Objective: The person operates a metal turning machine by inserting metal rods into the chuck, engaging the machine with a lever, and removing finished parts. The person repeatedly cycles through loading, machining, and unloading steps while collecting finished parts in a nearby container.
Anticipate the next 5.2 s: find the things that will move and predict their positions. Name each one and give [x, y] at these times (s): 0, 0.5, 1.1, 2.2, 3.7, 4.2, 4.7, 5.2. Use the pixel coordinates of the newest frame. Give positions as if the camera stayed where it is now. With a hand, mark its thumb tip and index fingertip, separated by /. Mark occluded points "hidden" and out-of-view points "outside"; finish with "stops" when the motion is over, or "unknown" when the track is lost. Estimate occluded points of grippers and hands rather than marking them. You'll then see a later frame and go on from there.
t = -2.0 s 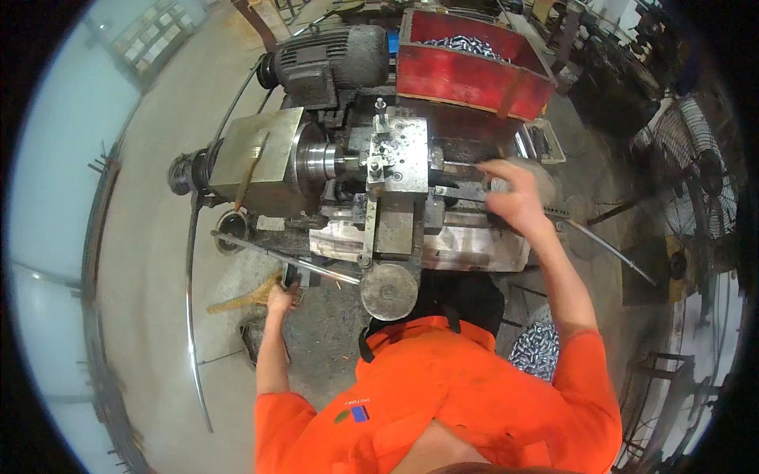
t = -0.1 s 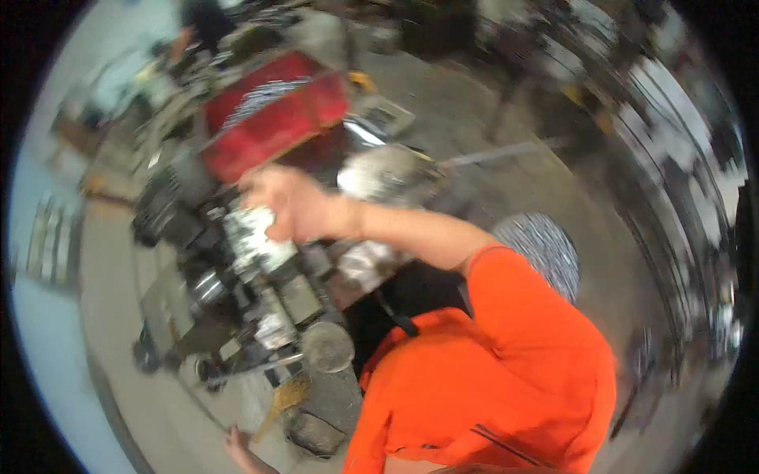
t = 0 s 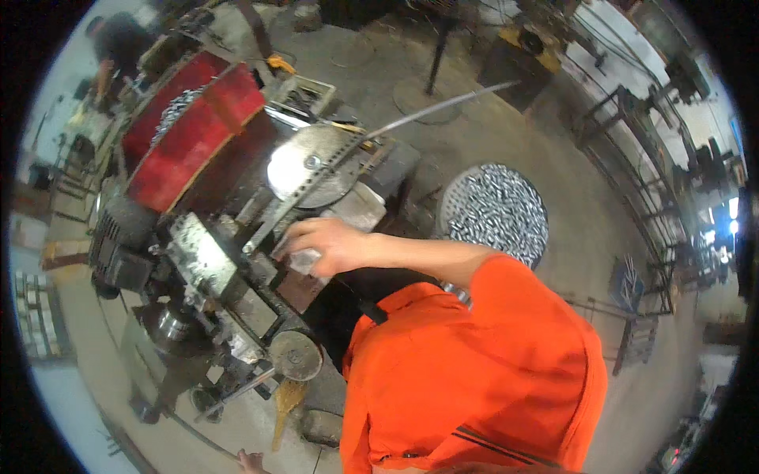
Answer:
long curved steel clamping lever: [211, 442] [213, 447] [229, 446] outside [262, 470] [234, 472] stops
small shiny metal part: hidden [470, 178] [472, 171] [251, 339] [194, 295] [196, 287] [197, 296] [197, 296]
left hand: [240, 450]/[245, 452] [239, 455]/[246, 458] [248, 449]/[250, 449] [246, 350]/[260, 353] [282, 463]/[282, 469] outside [270, 396]/[266, 397] [248, 401]/[245, 402]
right hand: [319, 266]/[297, 251] [468, 190]/[471, 185] [467, 176]/[471, 169] [286, 358]/[259, 363] [198, 302]/[196, 300] [200, 299]/[199, 296] [252, 249]/[229, 249] [451, 112]/[445, 96]

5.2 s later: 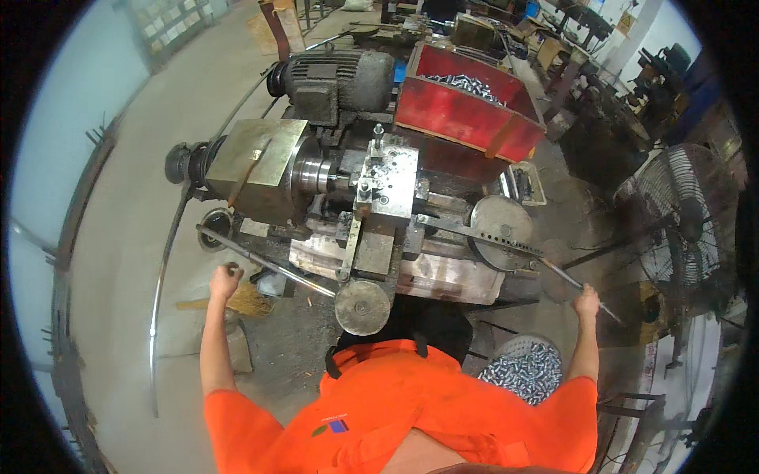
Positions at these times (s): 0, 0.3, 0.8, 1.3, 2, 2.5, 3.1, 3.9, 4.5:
long curved steel clamping lever: [157, 302] [157, 302] [157, 302] [157, 302] [157, 302] [157, 302] [157, 302] [186, 279] [173, 250]
long steel feed lever with disc: [579, 286] [553, 304] [504, 331] [550, 309] [577, 291] [579, 298] stops
steel tool block and carriage: [389, 178] [388, 178] [364, 178] [367, 180] [386, 180] stops
small shiny metal part: [342, 181] [342, 181] [342, 181] [342, 181] [342, 181] [342, 181] [322, 179] [421, 95] hidden
left hand: [240, 270]/[234, 266] [221, 240]/[225, 250] [231, 241]/[234, 243] [233, 242]/[235, 245] [273, 277]/[261, 282] [271, 289]/[260, 288] [153, 283]/[149, 287] [200, 310]/[190, 307] [178, 273]/[177, 274]
right hand: [573, 293]/[581, 280] [555, 326]/[564, 319] [491, 366]/[490, 355] [555, 328]/[564, 313] [563, 293]/[577, 277] [548, 296]/[569, 276] [334, 196]/[333, 185] [421, 129]/[425, 114] [547, 346]/[550, 344]

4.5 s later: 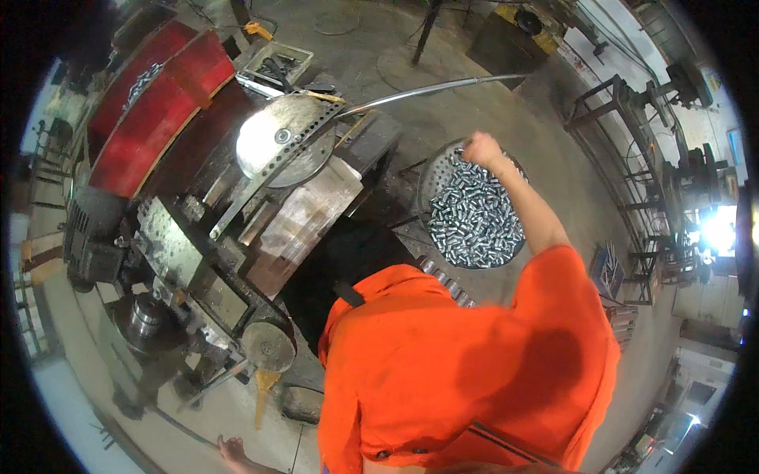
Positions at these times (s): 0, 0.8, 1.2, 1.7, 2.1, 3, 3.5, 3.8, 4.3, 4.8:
long curved steel clamping lever: [196, 435] [213, 450] outside outside outside [241, 456] [215, 469] [225, 464] stops
long steel feed lever with disc: [433, 88] [433, 88] [433, 88] [433, 88] [433, 88] [433, 88] [433, 88] [433, 88] [433, 88] [428, 178]
small shiny metal part: [461, 150] [429, 158] [227, 303] [232, 324] [156, 282] [163, 277] [160, 282] [160, 289] stops
left hand: [216, 437]/[218, 436] [232, 435]/[217, 441] [217, 325]/[244, 313] [232, 337]/[243, 334] [211, 433]/[203, 432] [263, 467]/[265, 470] [227, 468]/[223, 470] [252, 373]/[246, 375] [230, 389]/[225, 390] [194, 389]/[198, 385]
right hand: [463, 148]/[464, 143] [426, 163]/[425, 160] [262, 312]/[238, 317] [261, 332]/[237, 343] [175, 291]/[166, 290] [166, 290]/[161, 285] [169, 288]/[159, 287] [214, 231]/[191, 234] [448, 95]/[443, 77] [457, 202]/[454, 190]

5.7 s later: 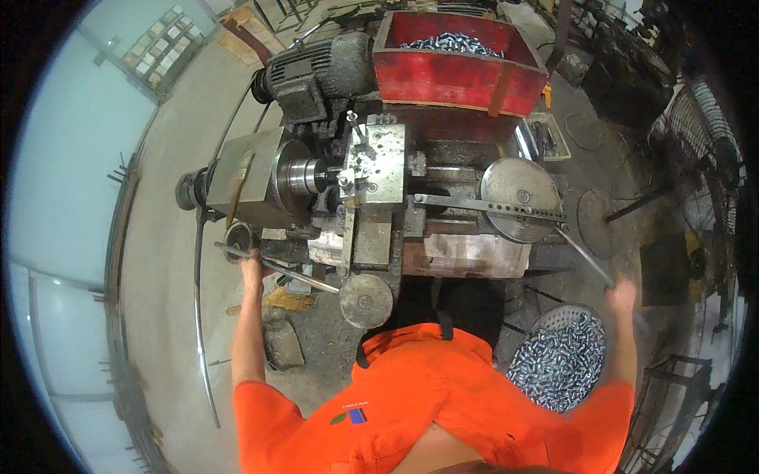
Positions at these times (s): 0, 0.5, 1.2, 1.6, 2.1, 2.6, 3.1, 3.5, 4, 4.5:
long curved steel clamping lever: [198, 306] [198, 306] [198, 306] [198, 306] [222, 309] [217, 275] [196, 273] [201, 281] [216, 295] [217, 299]
long steel feed lever with disc: [602, 273] [614, 259] stops
small shiny metal part: hidden hidden hidden hidden hidden hidden [583, 318] [576, 310] [531, 250] [338, 168]
left hand: [254, 247]/[259, 253] [287, 276]/[278, 276] [305, 288]/[298, 288] [187, 292]/[189, 297] [233, 324]/[228, 335] [224, 290]/[224, 290] [209, 288]/[212, 290] [211, 295]/[211, 299] [225, 298]/[227, 300] [227, 295]/[231, 297]
right hand: [609, 291]/[617, 272] [562, 296]/[583, 270] [545, 241]/[544, 219] [339, 184]/[338, 177] [337, 189]/[338, 179] [491, 179]/[481, 142] [583, 325]/[588, 323] [571, 315]/[577, 312] [535, 273]/[528, 258] [347, 184]/[346, 177]

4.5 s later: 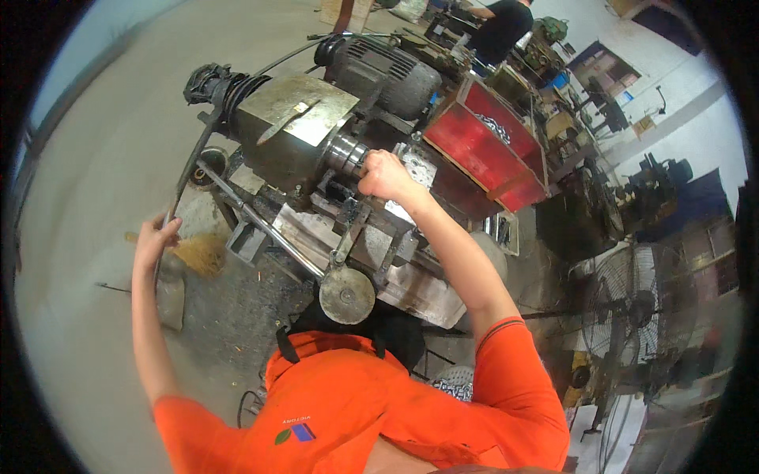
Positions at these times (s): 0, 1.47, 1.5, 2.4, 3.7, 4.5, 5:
long curved steel clamping lever: [170, 216] [132, 208] stops
long steel feed lever with disc: [530, 338] [530, 338] [530, 338] [503, 350] [531, 339] stops
steel tool block and carriage: [413, 178] [413, 178] [413, 178] [395, 179] [404, 183] stops
left hand: [176, 219]/[174, 223] [157, 216]/[151, 209] [180, 226]/[173, 222] [221, 180]/[216, 190] [213, 183]/[214, 192] [236, 247]/[224, 239] [134, 191]/[132, 184]
right hand: [367, 182]/[366, 176] [405, 205]/[403, 190] [421, 215]/[420, 201] [501, 370]/[505, 371] [509, 336]/[531, 324] [476, 328]/[481, 315] [355, 182]/[357, 172]

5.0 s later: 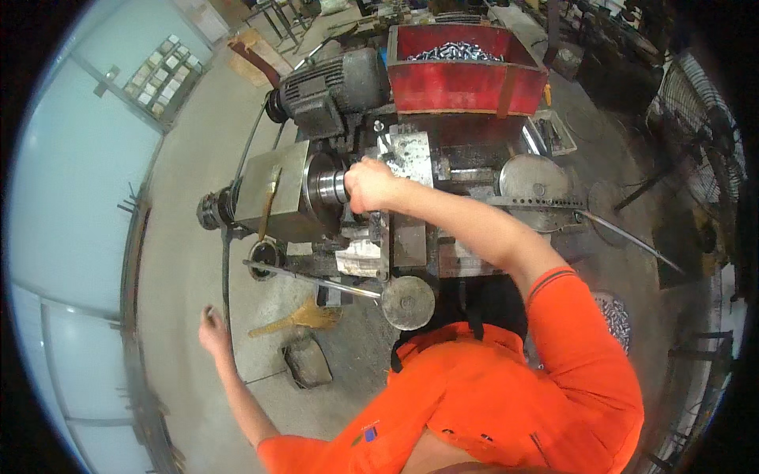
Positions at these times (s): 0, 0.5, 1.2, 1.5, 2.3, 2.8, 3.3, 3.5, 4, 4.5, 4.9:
long curved steel clamping lever: [226, 320] [242, 310] [235, 305] [226, 296] [245, 284] [249, 341] [249, 341] [242, 318] [254, 331] [218, 321] [226, 330]
small shiny metal part: hidden hidden hidden [569, 321] [566, 279] [439, 258] [389, 213] [365, 180] [362, 182] [368, 182] [361, 187]
left hand: [219, 315]/[215, 311] [251, 341]/[254, 353] [245, 324]/[244, 320] [234, 319]/[236, 318] [254, 308]/[243, 297] [437, 261]/[437, 270] [340, 265]/[340, 258] [246, 307]/[239, 296] [267, 355]/[258, 355] [216, 342]/[212, 338] [325, 307]/[316, 293]
right hand: [361, 203]/[359, 193] [360, 205]/[358, 196] [581, 230]/[582, 213] [567, 332]/[567, 325] [569, 305]/[565, 286] [462, 295]/[442, 277] [408, 239]/[394, 228] [375, 195]/[367, 189] [366, 194]/[362, 192] [376, 199]/[363, 190] [545, 204]/[535, 187]

